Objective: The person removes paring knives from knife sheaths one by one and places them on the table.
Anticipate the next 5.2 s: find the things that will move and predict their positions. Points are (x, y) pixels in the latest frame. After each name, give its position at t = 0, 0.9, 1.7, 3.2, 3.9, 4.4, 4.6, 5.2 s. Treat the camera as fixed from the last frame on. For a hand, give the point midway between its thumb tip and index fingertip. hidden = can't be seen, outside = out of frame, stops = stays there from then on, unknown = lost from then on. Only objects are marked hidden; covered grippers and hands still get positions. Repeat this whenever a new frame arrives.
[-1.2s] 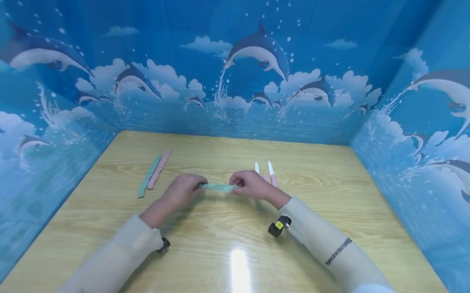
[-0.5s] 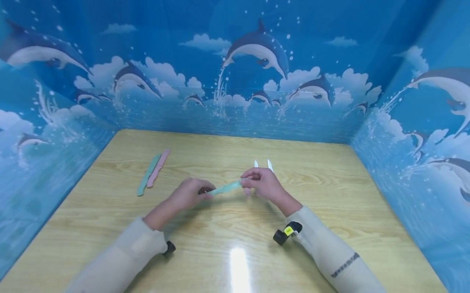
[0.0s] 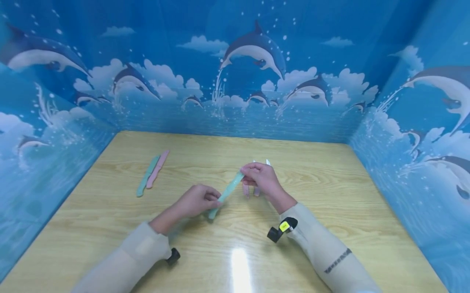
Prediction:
green-handled paring knife: (222, 199) (234, 204) (232, 209) (224, 196) (229, 196) (235, 192) (239, 188) (239, 187)
green knife sheath: (236, 181) (236, 181) (234, 183) (222, 169) (216, 172) (215, 186) stops
left hand: (221, 202) (234, 209) (234, 195) (225, 180) (221, 178) (213, 182) (212, 185) (211, 186)
right hand: (241, 169) (235, 165) (232, 168) (223, 201) (227, 205) (245, 194) (251, 186) (253, 186)

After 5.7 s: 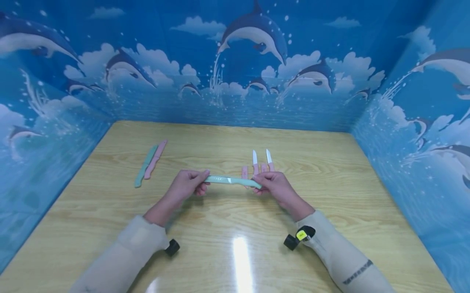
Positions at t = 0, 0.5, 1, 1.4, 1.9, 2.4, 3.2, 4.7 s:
left hand: (208, 178) (211, 178) (219, 181) (219, 182) (221, 181) (219, 183) (219, 186) (216, 183)
right hand: (252, 178) (253, 178) (252, 179) (252, 174) (242, 180) (241, 181) (244, 182) (251, 184)

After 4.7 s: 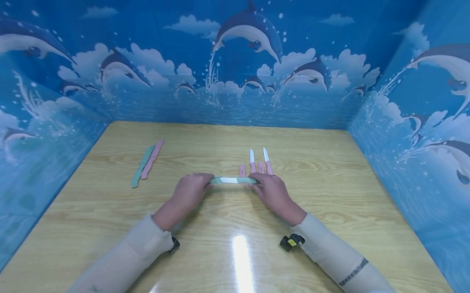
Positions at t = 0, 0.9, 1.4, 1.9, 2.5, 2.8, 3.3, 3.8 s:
green-handled paring knife: (242, 180) (245, 176) (246, 175) (249, 171) (252, 170) (251, 172) (252, 172) (242, 164)
right hand: (248, 182) (253, 180) (254, 180) (256, 178) (251, 182) (249, 184) (248, 184) (239, 174)

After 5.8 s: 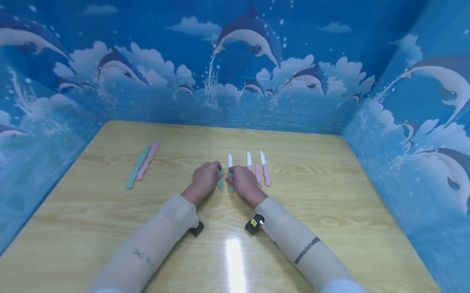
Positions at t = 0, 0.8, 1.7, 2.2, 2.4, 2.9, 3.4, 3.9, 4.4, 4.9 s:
pink paring knife with sheath: (148, 160) (148, 160) (148, 160) (148, 160) (148, 160) (148, 160) (156, 154) (157, 156) (159, 162) (167, 159)
left hand: (221, 173) (221, 173) (209, 167) (184, 164) (177, 163) (158, 161) (146, 166) (146, 168) (150, 171) (161, 165)
right hand: (226, 175) (227, 175) (220, 176) (204, 172) (198, 169) (187, 161) (176, 157) (164, 153) (155, 161) (165, 158)

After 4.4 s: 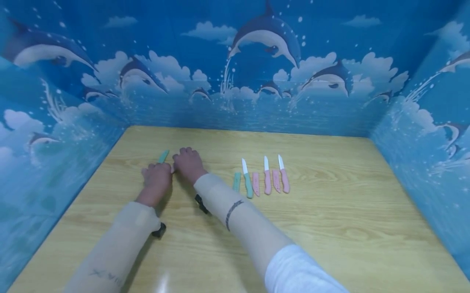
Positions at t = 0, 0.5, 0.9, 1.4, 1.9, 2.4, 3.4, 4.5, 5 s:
pink paring knife with sheath: (173, 168) (180, 166) (197, 170) (213, 175) (226, 177) (234, 185) (244, 193) (232, 191) (227, 183)
left hand: (167, 175) (178, 169) (190, 172) (204, 179) (217, 187) (238, 202) (245, 188) (236, 181) (232, 175)
right hand: (172, 165) (182, 163) (199, 167) (222, 169) (234, 159) (234, 156) (238, 161) (242, 171) (227, 201)

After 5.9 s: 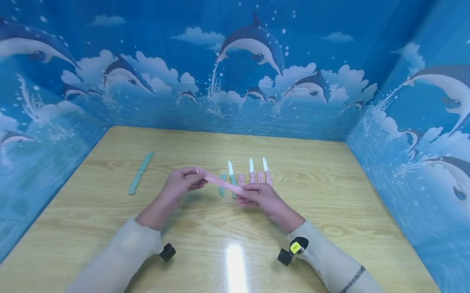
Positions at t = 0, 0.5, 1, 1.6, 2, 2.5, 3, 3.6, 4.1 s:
left hand: (205, 176) (206, 183) (205, 183) (206, 188) (207, 176) (215, 189) stops
right hand: (239, 192) (249, 181) (249, 182) (250, 186) (249, 186) (247, 188) (248, 180) (240, 188) (241, 189)

